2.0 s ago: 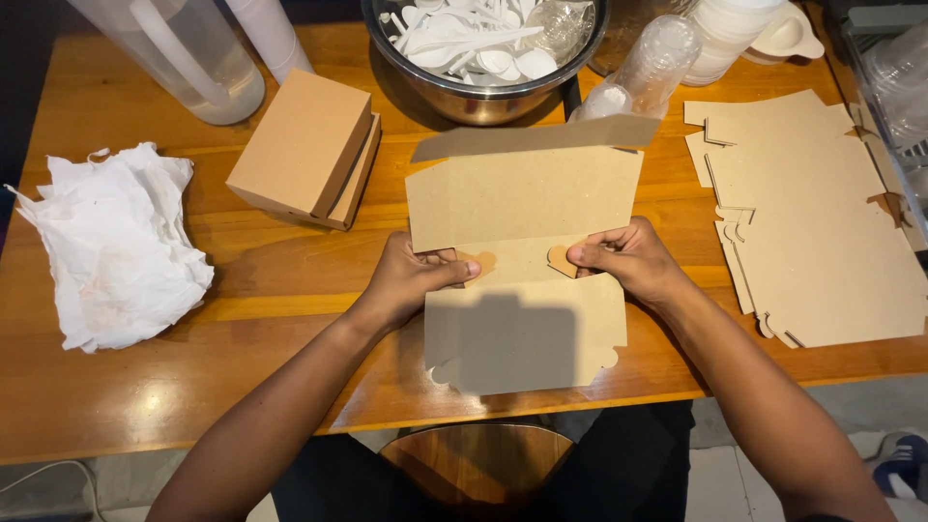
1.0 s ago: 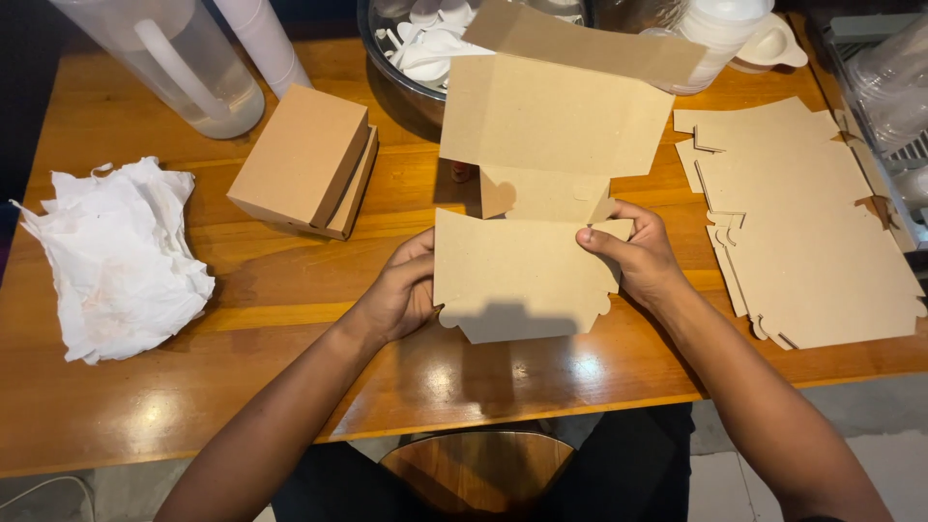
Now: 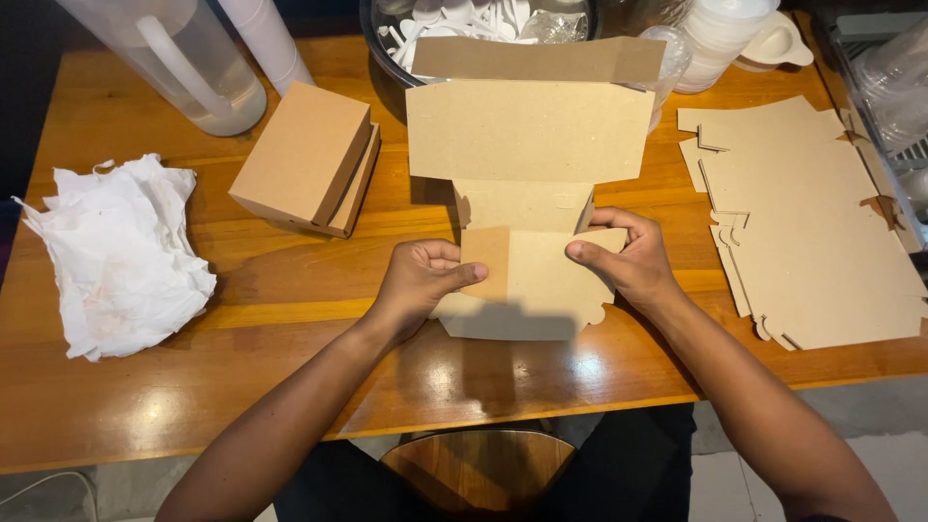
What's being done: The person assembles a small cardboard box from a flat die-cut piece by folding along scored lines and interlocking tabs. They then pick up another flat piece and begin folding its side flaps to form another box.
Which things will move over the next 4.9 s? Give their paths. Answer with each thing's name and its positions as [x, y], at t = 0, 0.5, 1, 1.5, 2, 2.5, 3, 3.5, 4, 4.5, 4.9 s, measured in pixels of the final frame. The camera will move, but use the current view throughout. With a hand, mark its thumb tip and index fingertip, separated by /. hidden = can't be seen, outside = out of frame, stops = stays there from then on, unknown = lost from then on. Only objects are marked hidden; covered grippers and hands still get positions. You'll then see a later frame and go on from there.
die-cut cardboard box blank: [525, 200] [503, 189] [534, 206] [519, 196] [518, 194] [525, 199] [519, 196] [524, 199] [515, 290] [515, 298] [522, 304]
left hand: [487, 269]/[477, 264] [467, 255]/[456, 258] [493, 278]/[474, 281] [482, 266]/[463, 274] [483, 269]/[460, 279] [484, 275]/[470, 280] [484, 265]/[466, 276] [491, 293]/[487, 257] [524, 455]/[534, 406] [483, 407]/[490, 401] [480, 413]/[488, 405]
right hand: [570, 247]/[576, 217] [621, 248]/[586, 238] [568, 277]/[567, 254] [564, 277]/[574, 274] [570, 247]/[572, 264] [581, 245]/[581, 258] [567, 264]/[574, 257] [543, 334]/[634, 203] [582, 380]/[614, 334] [552, 387]/[553, 374] [537, 416]/[527, 397]

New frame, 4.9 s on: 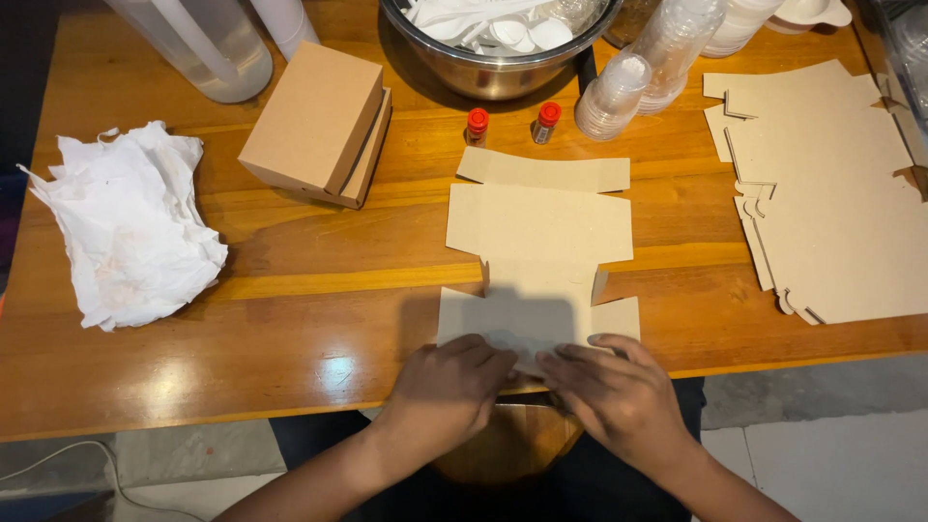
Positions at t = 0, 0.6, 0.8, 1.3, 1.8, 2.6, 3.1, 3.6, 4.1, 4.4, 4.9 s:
die-cut cardboard box blank: [539, 270] [522, 265] [526, 266] [575, 253] [572, 256] [555, 273] [498, 280] [509, 273] stops
left hand: [495, 379]/[503, 372] [494, 334]/[485, 339] [484, 342]/[484, 337] [491, 361]/[466, 329] [503, 324]/[486, 302] [492, 338]/[498, 323] [512, 384]/[503, 391] [509, 371]/[512, 371] [484, 357]/[481, 349] [482, 356]/[479, 358] [482, 354]/[479, 348]
right hand: [554, 383]/[544, 363] [543, 349]/[526, 341] [511, 392]/[499, 342] [581, 349]/[585, 322] [549, 345]/[543, 340] [558, 372]/[539, 339] [571, 351]/[594, 321] [597, 322]/[642, 274] [652, 305]/[669, 279] [640, 297]/[672, 268] [607, 315]/[625, 288]

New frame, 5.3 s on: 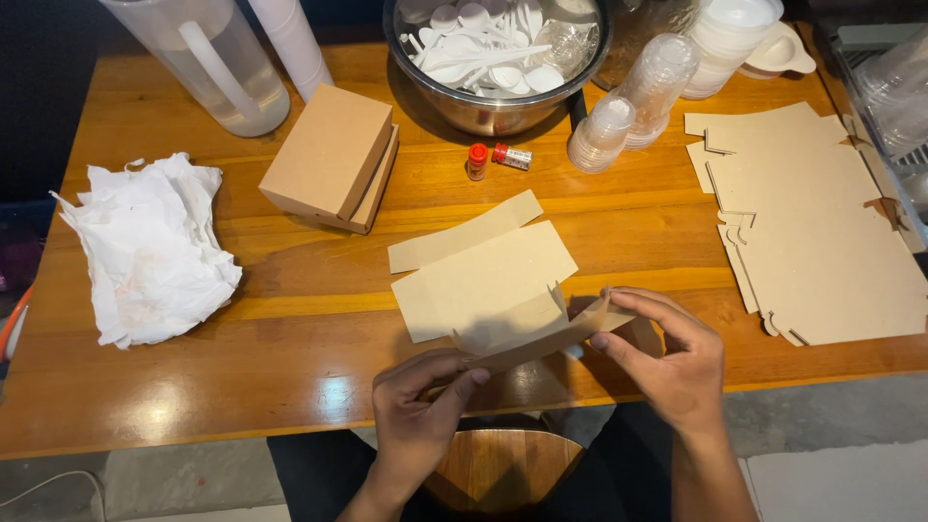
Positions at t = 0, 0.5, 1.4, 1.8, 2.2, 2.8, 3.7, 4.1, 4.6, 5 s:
die-cut cardboard box blank: [500, 294] [509, 297] [510, 304] [510, 302] [509, 307] [507, 312] [509, 310] [507, 309] [509, 307] [516, 330]
left hand: [483, 370]/[483, 367] [476, 366]/[473, 368] [493, 393]/[504, 363] [486, 381]/[498, 363] [491, 398]/[508, 386] [511, 426]/[518, 415] [512, 428]/[514, 411] [511, 425]/[513, 412] [499, 425]/[516, 409] [434, 340]/[403, 302]
right hand: [594, 337]/[609, 299] [609, 357]/[611, 326] [617, 353]/[608, 331] [615, 361]/[614, 334] [660, 355]/[631, 334] [511, 174]/[519, 161] [514, 173]/[507, 156] [499, 176]/[524, 168] [567, 249]/[564, 258] [575, 346]/[552, 306]

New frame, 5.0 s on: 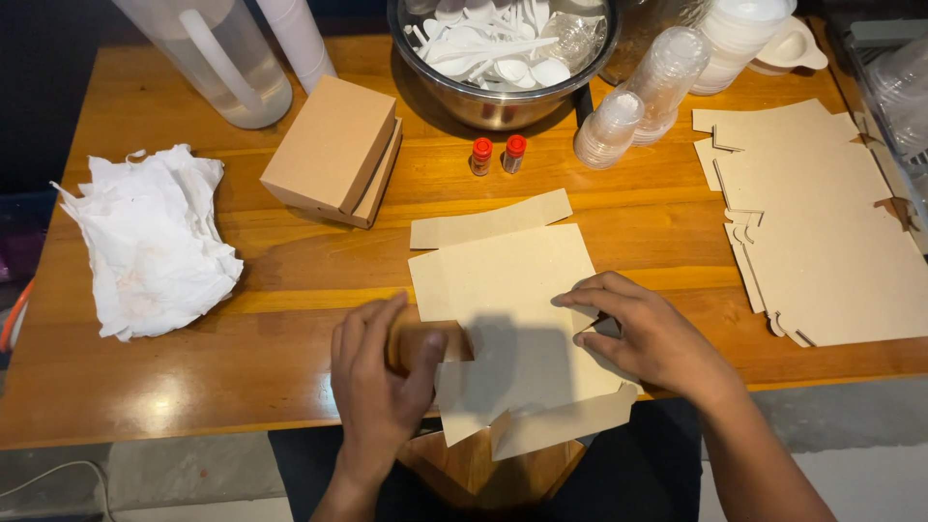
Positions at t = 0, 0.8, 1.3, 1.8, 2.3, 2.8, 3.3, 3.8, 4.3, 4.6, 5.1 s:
die-cut cardboard box blank: [519, 326] [542, 347] [599, 232] [633, 107] [695, 19] [675, 42] [658, 16] [635, 23] [648, 6] [648, 16] [647, 17]
left hand: [436, 335]/[405, 296] [465, 293]/[472, 270] [525, 278]/[507, 286] [579, 163]/[545, 177] [525, 121]/[539, 92] [517, 102]/[528, 96] [539, 127]/[533, 101] [530, 110]/[516, 87] [519, 110]/[512, 87] [507, 96]/[506, 84] [524, 105]/[516, 87]
right hand: [579, 342]/[556, 302] [511, 284]/[524, 178] [723, 191]/[686, 157] [609, 154]/[657, 95] [617, 133]/[623, 118] [615, 133]/[635, 101] [597, 125]/[626, 102] [584, 136]/[592, 117] [583, 133]/[591, 122] [582, 132]/[590, 108] [574, 132]/[584, 114]

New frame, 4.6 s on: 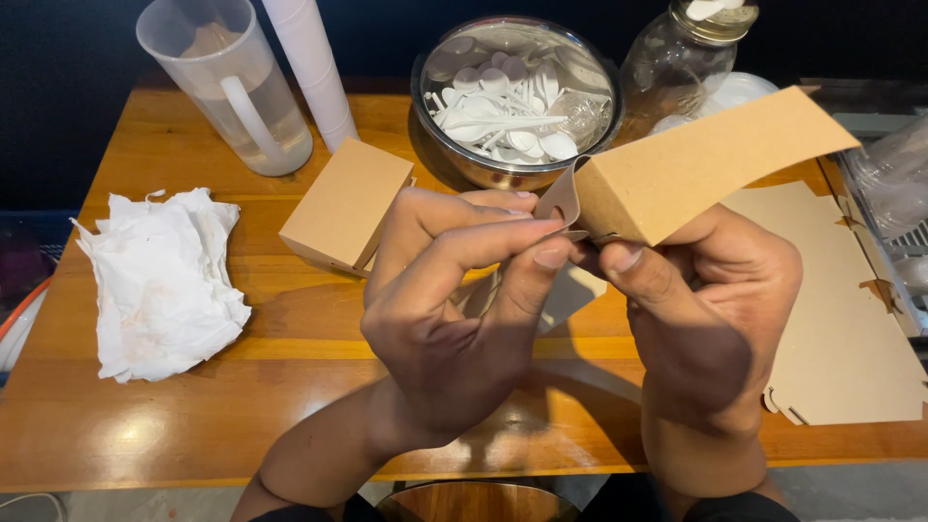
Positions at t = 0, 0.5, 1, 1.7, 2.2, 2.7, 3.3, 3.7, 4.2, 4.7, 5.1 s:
die-cut cardboard box blank: [674, 174] [673, 174] [678, 174] [702, 213] [716, 214] [705, 215] [704, 189] [701, 182] [683, 141] [673, 171] [666, 165]
left hand: [552, 239]/[549, 223] [566, 246]/[557, 227] [573, 250]/[568, 230] [587, 247]/[553, 226] [571, 244]/[569, 247] [610, 273]/[593, 252] [610, 282]/[600, 237] [550, 225]/[563, 210] [540, 219]/[549, 211] [531, 213]/[534, 204] [536, 215]/[545, 207]
right hand: [608, 252]/[614, 226] [600, 250]/[609, 231] [593, 254]/[612, 246] [608, 258]/[621, 230] [608, 241]/[628, 236] [645, 247]/[656, 245] [643, 223]/[658, 257] [589, 256]/[624, 202] [613, 209]/[623, 215] [586, 222]/[604, 228] [584, 217]/[614, 231]

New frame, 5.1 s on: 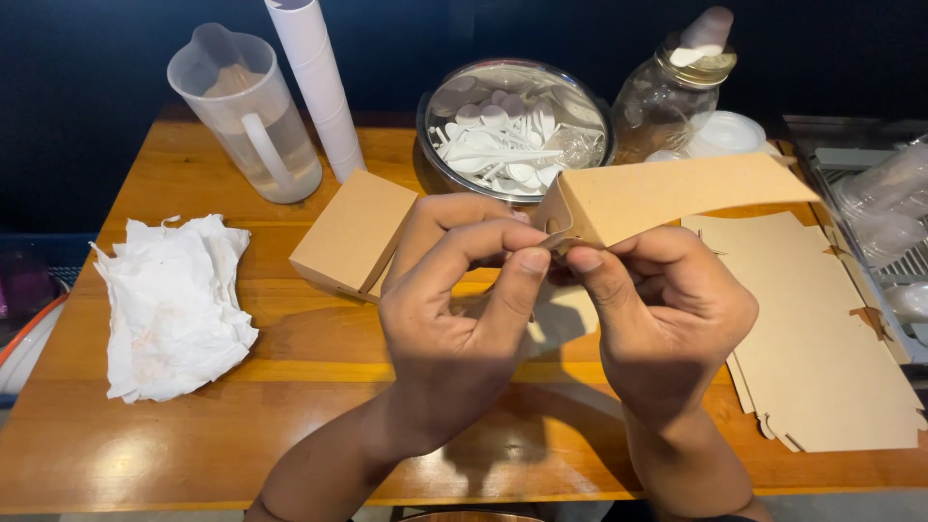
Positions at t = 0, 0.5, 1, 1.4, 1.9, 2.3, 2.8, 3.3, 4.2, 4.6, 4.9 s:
die-cut cardboard box blank: [645, 203] [656, 207] [626, 200] [641, 229] [648, 226] [656, 226] [660, 243] [676, 235] [647, 228] [646, 212] [633, 233]
left hand: [531, 246]/[539, 239] [544, 251]/[544, 243] [545, 248]/[552, 237] [578, 300]/[576, 262] [584, 326]/[585, 220] [619, 345]/[619, 247] [582, 312]/[621, 231] [561, 282]/[561, 252] [540, 256]/[539, 259] [564, 280]/[552, 262] [584, 295]/[591, 282]
right hand: [576, 247]/[604, 260] [575, 260]/[597, 252] [585, 250]/[585, 250] [599, 269]/[596, 254] [604, 277]/[602, 251] [591, 297]/[592, 263] [577, 304]/[593, 304] [593, 258]/[606, 250] [552, 279]/[558, 263] [569, 268]/[567, 255] [584, 262]/[599, 252]

